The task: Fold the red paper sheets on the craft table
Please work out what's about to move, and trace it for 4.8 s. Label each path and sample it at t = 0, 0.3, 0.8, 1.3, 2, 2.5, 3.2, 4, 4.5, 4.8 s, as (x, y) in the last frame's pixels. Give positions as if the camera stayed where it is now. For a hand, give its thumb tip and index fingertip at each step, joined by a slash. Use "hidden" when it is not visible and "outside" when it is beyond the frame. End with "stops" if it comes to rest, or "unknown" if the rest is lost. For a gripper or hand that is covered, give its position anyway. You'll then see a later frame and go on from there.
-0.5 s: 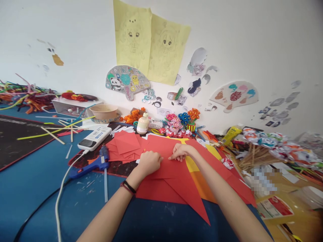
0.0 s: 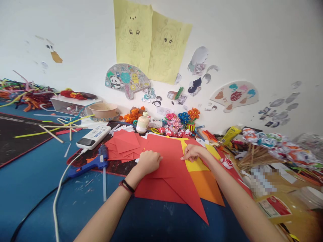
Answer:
red paper sheet: (170, 171) (170, 171) (173, 172) (171, 170) (170, 180) (172, 196) (172, 198) (171, 196) (168, 180) (165, 171)
left hand: (161, 157)/(157, 161) (162, 158)/(158, 161) (168, 181)/(174, 164) (158, 148)/(154, 151) (165, 159)/(160, 157) (170, 158)/(169, 161) (174, 160)/(173, 165) (173, 157)/(172, 162) (163, 148)/(159, 151) (157, 145)/(153, 149)
right hand: (180, 161)/(188, 159) (183, 158)/(193, 160) (186, 156)/(188, 162) (188, 154)/(184, 166) (182, 151)/(181, 154) (176, 158)/(175, 162) (175, 161)/(174, 165) (175, 158)/(174, 163) (175, 148)/(175, 152) (169, 146)/(170, 148)

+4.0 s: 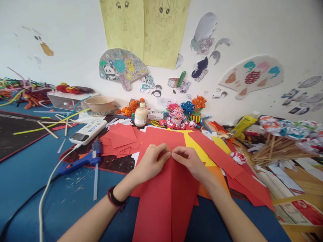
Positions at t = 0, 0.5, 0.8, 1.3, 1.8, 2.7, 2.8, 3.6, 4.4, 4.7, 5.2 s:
red paper sheet: (166, 198) (166, 178) (164, 166) (164, 166) (163, 167) (163, 164) (163, 161) (163, 156) (163, 149) (163, 150) (164, 146)
left hand: (170, 152)/(169, 158) (161, 141)/(156, 145) (155, 139)/(151, 143) (154, 140)/(150, 144) (153, 142)/(148, 148) (154, 144)/(148, 152) (154, 143)/(149, 150) (151, 143)/(146, 150) (150, 143)/(145, 149) (152, 143)/(144, 150) (152, 144)/(147, 151)
right hand: (172, 154)/(172, 159) (174, 142)/(174, 147) (169, 140)/(171, 141) (170, 141)/(171, 140) (174, 141)/(172, 139) (172, 144)/(173, 136) stops

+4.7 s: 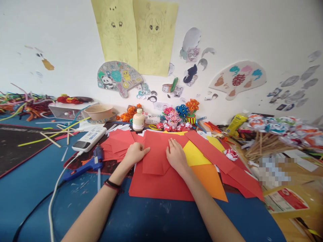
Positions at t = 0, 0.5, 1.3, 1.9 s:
left hand: (150, 147)/(142, 153) (150, 147)/(146, 154) (150, 154)/(144, 158) (152, 159)/(142, 162)
right hand: (169, 147)/(169, 140) (169, 148)/(170, 139) (164, 156)/(168, 143) (166, 168)/(169, 144)

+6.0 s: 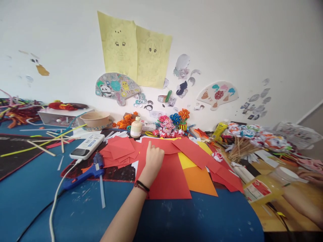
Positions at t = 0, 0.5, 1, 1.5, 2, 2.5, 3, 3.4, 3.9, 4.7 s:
red paper sheet: (166, 146) (167, 141) (169, 135) (161, 132) (160, 138) (157, 140) (157, 135) (162, 137) (159, 137) (167, 128)

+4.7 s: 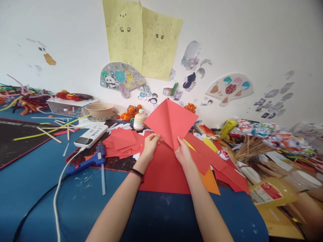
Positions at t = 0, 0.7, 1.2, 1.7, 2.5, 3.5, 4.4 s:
red paper sheet: (171, 122) (167, 125) (166, 138) (168, 138) (171, 134) (176, 140) (184, 142)
left hand: (161, 135)/(160, 138) (151, 131)/(146, 127) (156, 131)/(152, 127) (160, 135)/(160, 131) (166, 135)/(162, 131) (164, 141)/(164, 130) (166, 159)/(181, 143)
right hand: (178, 137)/(176, 135) (183, 134)/(180, 135) (179, 143)/(176, 144) (183, 142)/(181, 139) (187, 137)/(186, 136) (182, 141)/(182, 137) (188, 136)/(183, 134)

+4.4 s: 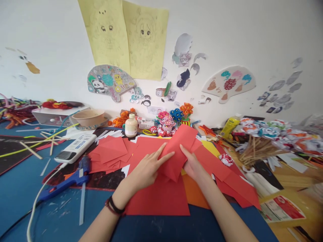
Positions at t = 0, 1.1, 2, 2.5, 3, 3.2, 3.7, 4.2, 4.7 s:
red paper sheet: (178, 151) (163, 175) (163, 174) (164, 172) (165, 169) (166, 168) (167, 166) (168, 166) (165, 181)
left hand: (157, 172)/(173, 153) (167, 157)/(158, 141) (167, 156)/(159, 137) (167, 156)/(159, 137) (166, 157)/(158, 137) (166, 156)/(158, 137) (166, 156)/(158, 137) (166, 157)/(158, 138) (167, 157)/(160, 141)
right hand: (182, 144)/(177, 141) (180, 146)/(183, 157) (183, 148)/(180, 140) (182, 149)/(179, 141) (182, 148)/(180, 142) (183, 148)/(180, 141) (183, 148)/(180, 141) (184, 148)/(181, 141) (184, 146)/(184, 136)

